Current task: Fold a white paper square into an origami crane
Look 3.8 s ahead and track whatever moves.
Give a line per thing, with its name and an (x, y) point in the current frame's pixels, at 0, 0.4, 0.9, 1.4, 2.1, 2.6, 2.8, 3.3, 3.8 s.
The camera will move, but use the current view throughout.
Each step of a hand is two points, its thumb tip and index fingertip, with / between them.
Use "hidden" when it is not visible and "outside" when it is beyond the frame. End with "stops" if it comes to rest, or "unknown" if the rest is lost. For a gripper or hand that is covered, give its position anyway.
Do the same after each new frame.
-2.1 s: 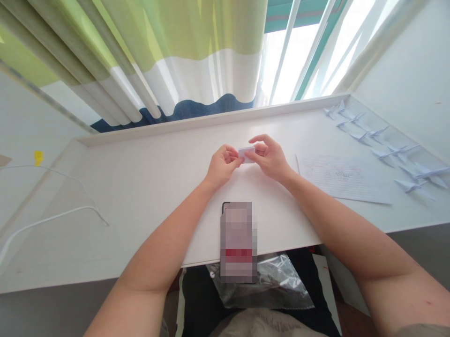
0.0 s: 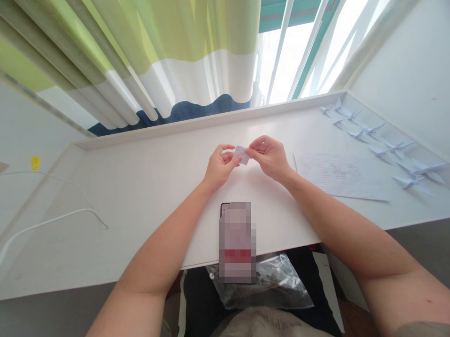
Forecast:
small folded white origami paper: (242, 154) (244, 156) (245, 159) (241, 163) (240, 168) (238, 168) stops
left hand: (247, 156)/(235, 150) (249, 159)/(241, 158) (249, 160)/(243, 163) (244, 160)/(241, 163) (235, 165)/(236, 164) (232, 165)/(234, 167) stops
right hand: (242, 149)/(253, 149) (241, 153)/(244, 155) (241, 150)/(246, 159) (241, 159)/(239, 155) (241, 162)/(240, 163) (241, 162)/(236, 163) (240, 163)/(237, 168) stops

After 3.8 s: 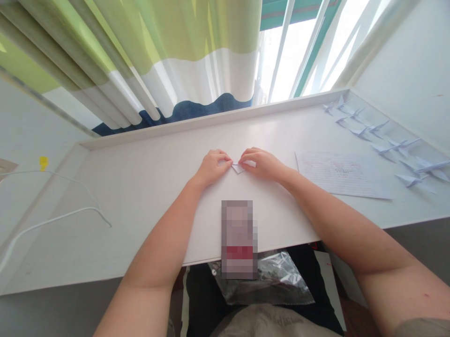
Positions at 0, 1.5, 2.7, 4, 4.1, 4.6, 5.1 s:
small folded white origami paper: (238, 168) (244, 166) (243, 165) (244, 165) (244, 165) (246, 164) (243, 164)
left hand: (231, 162)/(232, 165) (237, 173)/(242, 174) (238, 168)/(241, 173) (240, 167)/(242, 167) stops
right hand: (242, 165)/(237, 169) (253, 166)/(244, 166) (245, 162)/(245, 167) (245, 162)/(248, 166) (245, 162)/(247, 165) (249, 153)/(247, 154) (245, 164)/(239, 163)

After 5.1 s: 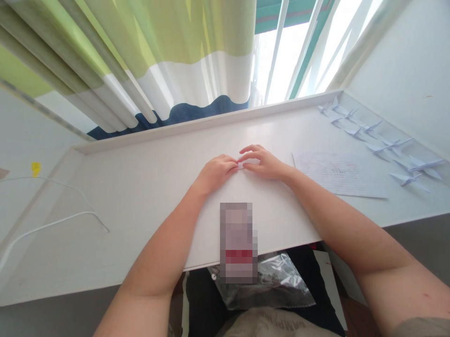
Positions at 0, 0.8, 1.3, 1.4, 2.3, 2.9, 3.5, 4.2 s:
left hand: (237, 169)/(240, 172) (234, 165)/(239, 164) (241, 161)/(238, 158) (241, 162)/(238, 160) (239, 170)/(239, 173) (236, 166)/(237, 170) (233, 165)/(234, 169) (235, 170)/(239, 174)

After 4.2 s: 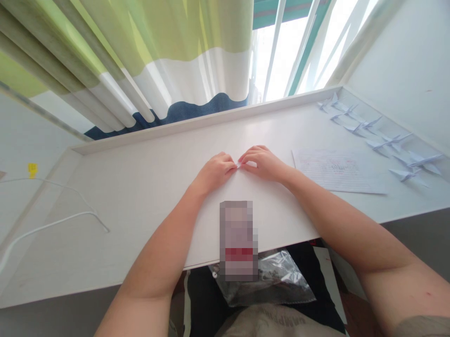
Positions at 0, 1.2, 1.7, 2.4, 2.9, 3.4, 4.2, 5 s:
small folded white origami paper: (239, 166) (240, 165) (240, 165) (242, 154) (244, 151) (241, 148) (239, 165) (242, 168)
left hand: (235, 168)/(238, 172) (236, 171)/(236, 174) (236, 168)/(237, 170) (239, 159)/(236, 164) (244, 158)/(239, 163) (243, 154)/(241, 162) (239, 169)/(240, 164) (241, 166)/(239, 168)
right hand: (241, 166)/(239, 170) (243, 158)/(241, 157) (240, 163)/(241, 162) (239, 156)/(239, 150) (238, 151)/(241, 148) (240, 147)/(243, 143) (242, 167)/(237, 165) (244, 164)/(238, 165)

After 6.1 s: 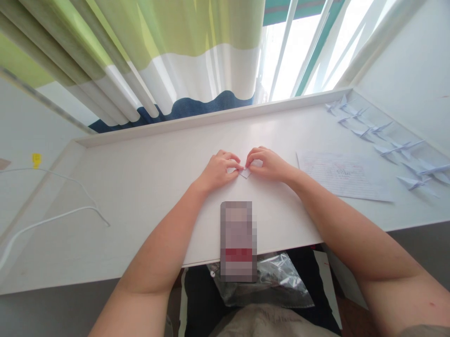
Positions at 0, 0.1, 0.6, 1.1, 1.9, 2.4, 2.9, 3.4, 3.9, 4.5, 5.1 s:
small folded white origami paper: (245, 172) (245, 173) (244, 170) (245, 170) (244, 168) (242, 166) (243, 165) (243, 164) (243, 161) (241, 165) (241, 167)
left hand: (237, 171)/(244, 173) (237, 171)/(244, 173) (235, 170)/(243, 174) (241, 174)/(245, 169) (239, 166)/(239, 169) (239, 162)/(237, 160) (240, 163)/(240, 160) (235, 162)/(237, 159) (237, 164)/(240, 163) (236, 167)/(239, 163) (235, 165)/(237, 165)
right hand: (250, 168)/(247, 172) (248, 167)/(247, 171) (250, 166)/(248, 171) (248, 174)/(243, 171) (248, 164)/(249, 168) (246, 164)/(248, 166) (247, 163)/(250, 164) (248, 163)/(248, 161) (245, 163)/(248, 163) (245, 161)/(245, 162) (244, 164)/(245, 167)

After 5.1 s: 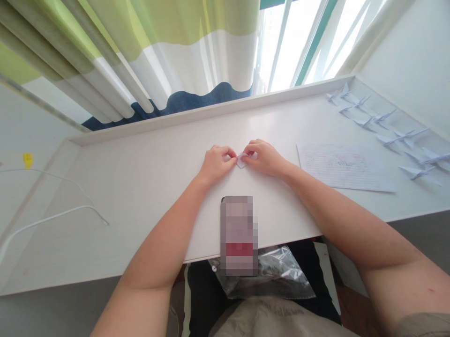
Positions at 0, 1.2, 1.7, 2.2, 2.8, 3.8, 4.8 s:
small folded white origami paper: (240, 161) (243, 160) (245, 159) (245, 160) (243, 158) (244, 154) (241, 147)
left hand: (234, 159)/(236, 160) (237, 158)/(235, 159) (241, 157)/(236, 159) (240, 157)/(237, 156) (240, 158)/(239, 154) (243, 153)/(247, 150) (242, 148)/(236, 145)
right hand: (243, 158)/(244, 161) (249, 158)/(251, 160) (246, 158)/(250, 160) (245, 157)/(248, 158) (248, 157)/(247, 154) (245, 152)/(247, 153) (244, 150)/(245, 146)

